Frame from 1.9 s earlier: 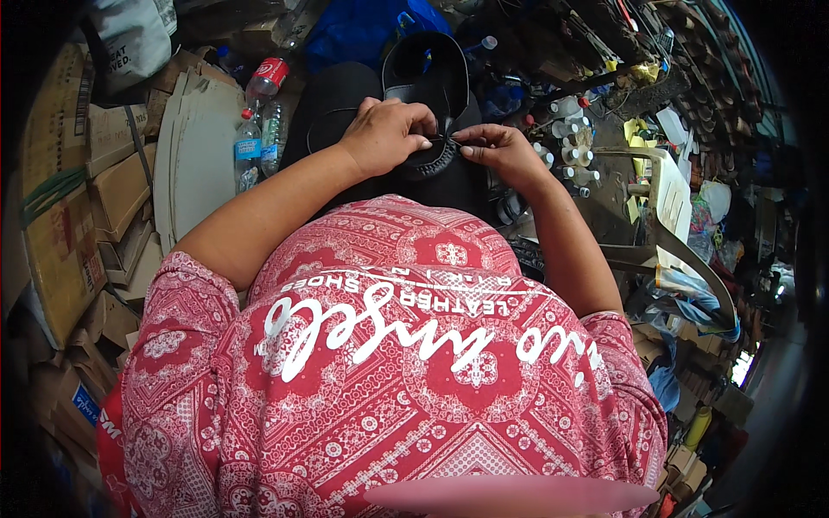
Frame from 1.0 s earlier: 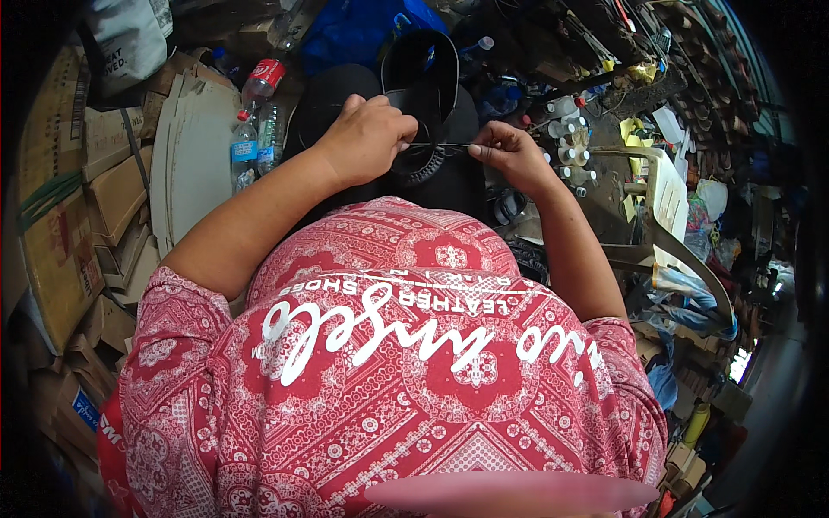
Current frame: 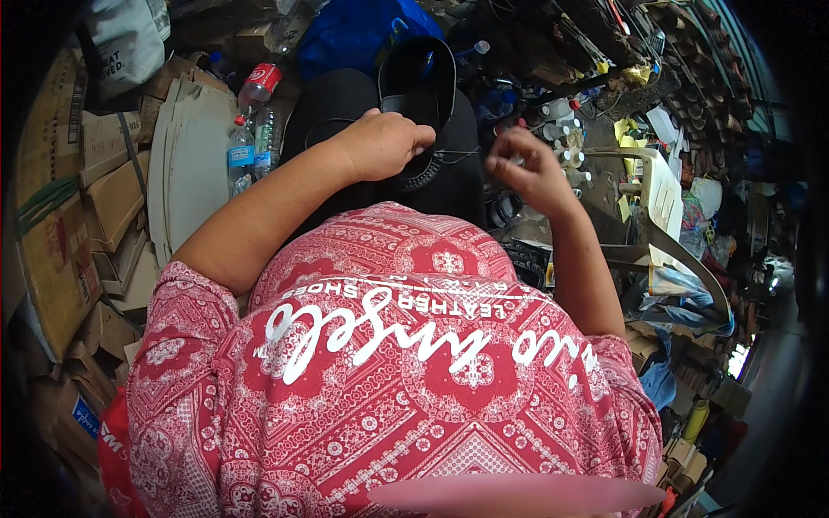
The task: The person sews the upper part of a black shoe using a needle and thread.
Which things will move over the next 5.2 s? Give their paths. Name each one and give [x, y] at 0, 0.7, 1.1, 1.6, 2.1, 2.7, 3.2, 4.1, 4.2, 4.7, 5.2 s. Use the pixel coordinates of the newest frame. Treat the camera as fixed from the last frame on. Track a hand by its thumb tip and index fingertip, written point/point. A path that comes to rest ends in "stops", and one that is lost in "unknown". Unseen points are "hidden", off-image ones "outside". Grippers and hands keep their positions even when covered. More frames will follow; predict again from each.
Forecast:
needle with black thread: [461, 153] [449, 149] [438, 145] [456, 137] [435, 148] [449, 130] [449, 141] [445, 138] [444, 139] [446, 148] [438, 148]
left hand: [417, 147]/[418, 147] [412, 150]/[414, 149] [407, 149]/[412, 146] [316, 136]/[319, 132] [417, 157]/[423, 171] [285, 106]/[300, 108] [192, 107]/[205, 102] [430, 134]/[438, 103] [429, 136]/[434, 110] [430, 143]/[432, 128] [421, 146]/[437, 137]
right hand: [488, 162]/[492, 161] [466, 145]/[469, 137] [458, 152]/[453, 149] [491, 144]/[488, 141] [449, 148]/[443, 143] [535, 117]/[519, 123] [537, 174]/[549, 178] [462, 140]/[454, 131] [461, 143]/[453, 133] [462, 154]/[455, 145] [456, 161]/[447, 150]

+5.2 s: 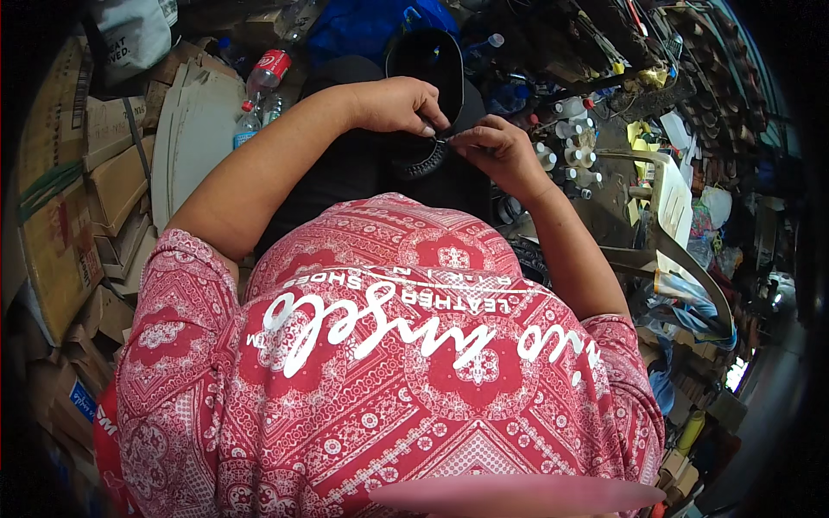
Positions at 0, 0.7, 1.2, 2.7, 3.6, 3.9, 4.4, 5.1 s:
needle with black thread: [446, 140] [440, 139] [437, 138] [455, 140] [456, 137] [462, 134] [464, 146] [454, 131]
left hand: [428, 137]/[445, 129] [423, 135]/[441, 124] [422, 134]/[444, 132] [337, 32]/[372, 41] [254, 90]/[259, 101] [338, 84]/[338, 53] [454, 121]/[451, 79] [443, 117]/[444, 105]
right hand: [463, 154]/[455, 143] [462, 150]/[451, 146] [461, 155]/[449, 143] [521, 155]/[510, 148] [553, 165]/[534, 168] [523, 112]/[522, 99] [475, 160]/[483, 158] [481, 146]/[467, 130]

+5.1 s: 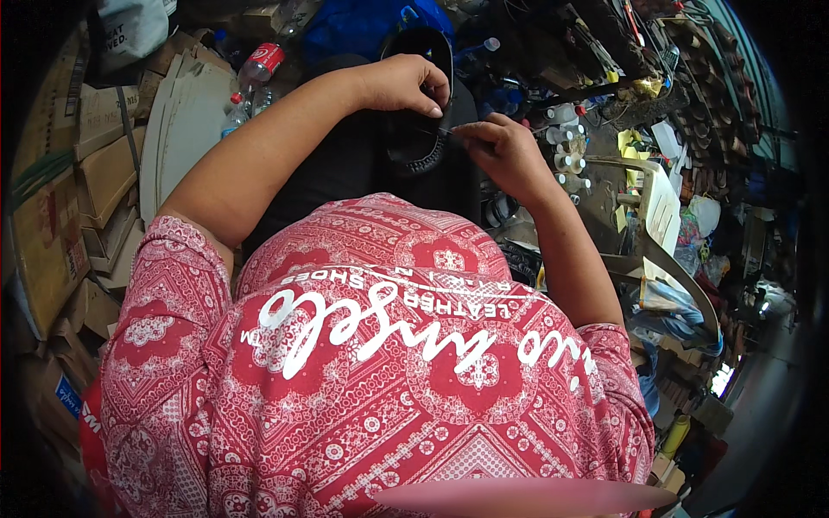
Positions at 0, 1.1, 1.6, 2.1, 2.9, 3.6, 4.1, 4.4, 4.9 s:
left hand: [435, 117]/[437, 106] [435, 120]/[446, 116] [426, 124]/[443, 112] [426, 124]/[442, 112] [380, 119]/[406, 113] [400, 126]/[414, 124] [411, 128]/[420, 125] [402, 141]/[415, 132] [418, 132]/[422, 121]
right hand: [472, 147]/[459, 132] [467, 140]/[453, 130] [460, 139]/[446, 130] [466, 141]/[452, 131] [457, 157]/[445, 136] [467, 137]/[450, 132] [465, 140]/[448, 129] [461, 149]/[448, 133] [455, 144]/[446, 128]

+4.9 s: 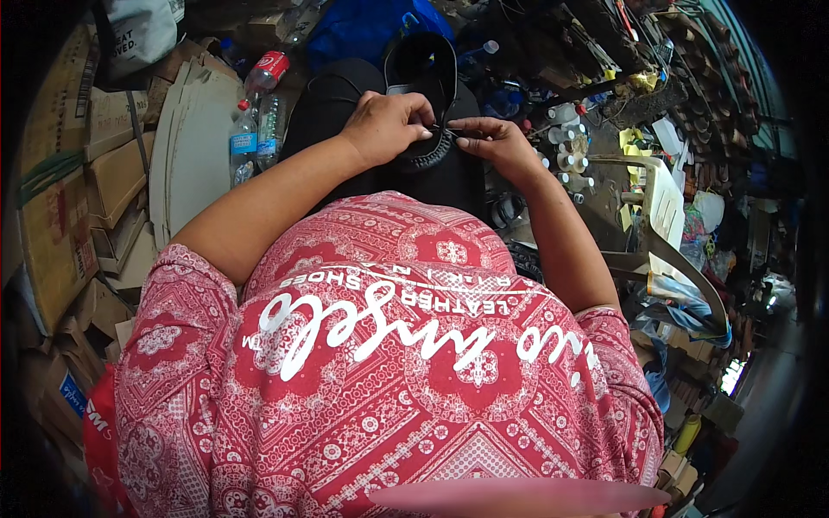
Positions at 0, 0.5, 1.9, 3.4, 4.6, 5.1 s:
left hand: [423, 133]/[426, 122] [420, 116]/[424, 101] [404, 137]/[408, 131] [398, 141]/[408, 140] [282, 111]/[281, 94] [434, 130]/[438, 103]
right hand: [459, 143]/[449, 128] [449, 140]/[448, 135] [472, 132]/[477, 136] [469, 146]/[459, 143] [547, 194]/[541, 183] [468, 138]/[463, 127]

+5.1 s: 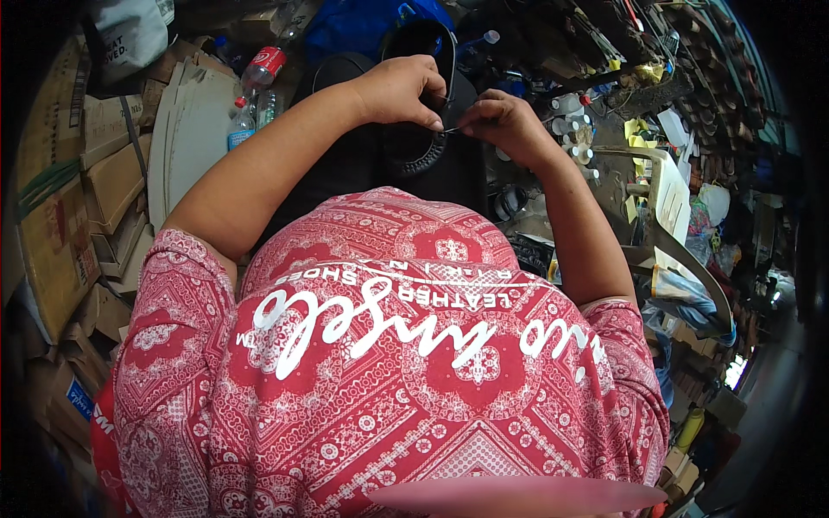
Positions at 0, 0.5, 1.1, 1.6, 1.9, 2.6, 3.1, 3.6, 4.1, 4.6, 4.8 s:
needle with black thread: [451, 131] [441, 134] [435, 127] [431, 133] [458, 134] [451, 134] [453, 134] [449, 132] [459, 150] [453, 138] [447, 132]
left hand: [432, 124]/[436, 96] [426, 130]/[442, 122] [420, 127]/[440, 113] [420, 122]/[434, 100] [380, 149]/[385, 125] [341, 39]/[324, 76] [305, 53]/[308, 54] [445, 121]/[441, 73] [448, 126]/[446, 76] [436, 117]/[442, 82] [433, 118]/[434, 101]
right hand: [468, 131]/[462, 120] [460, 145]/[452, 137] [455, 140]/[442, 136] [448, 141]/[441, 132] [502, 144]/[493, 150] [495, 168]/[511, 180] [564, 130]/[542, 126] [451, 143]/[457, 139] [466, 162]/[487, 172] [473, 156]/[466, 142] [469, 149]/[458, 135]

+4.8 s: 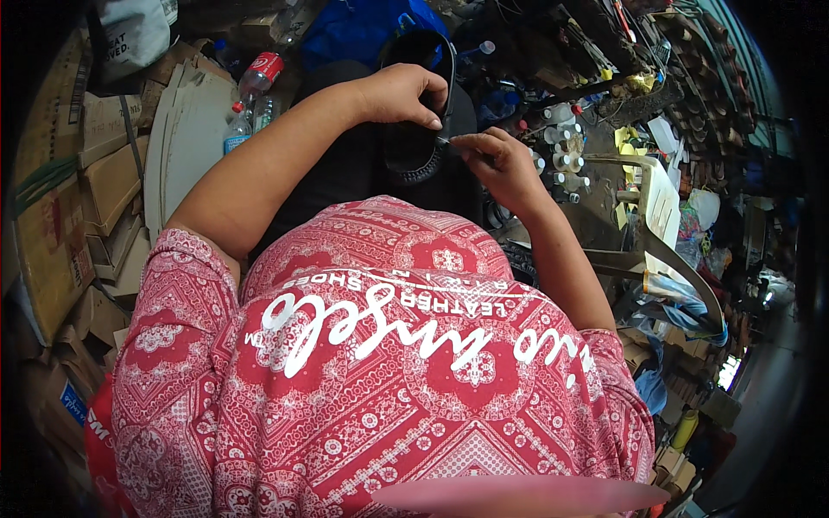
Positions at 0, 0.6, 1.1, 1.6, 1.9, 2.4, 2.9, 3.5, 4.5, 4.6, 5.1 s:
left hand: [432, 128]/[434, 110] [433, 125]/[441, 119] [433, 127]/[442, 122] [433, 129]/[441, 122] [431, 130]/[440, 124] stops

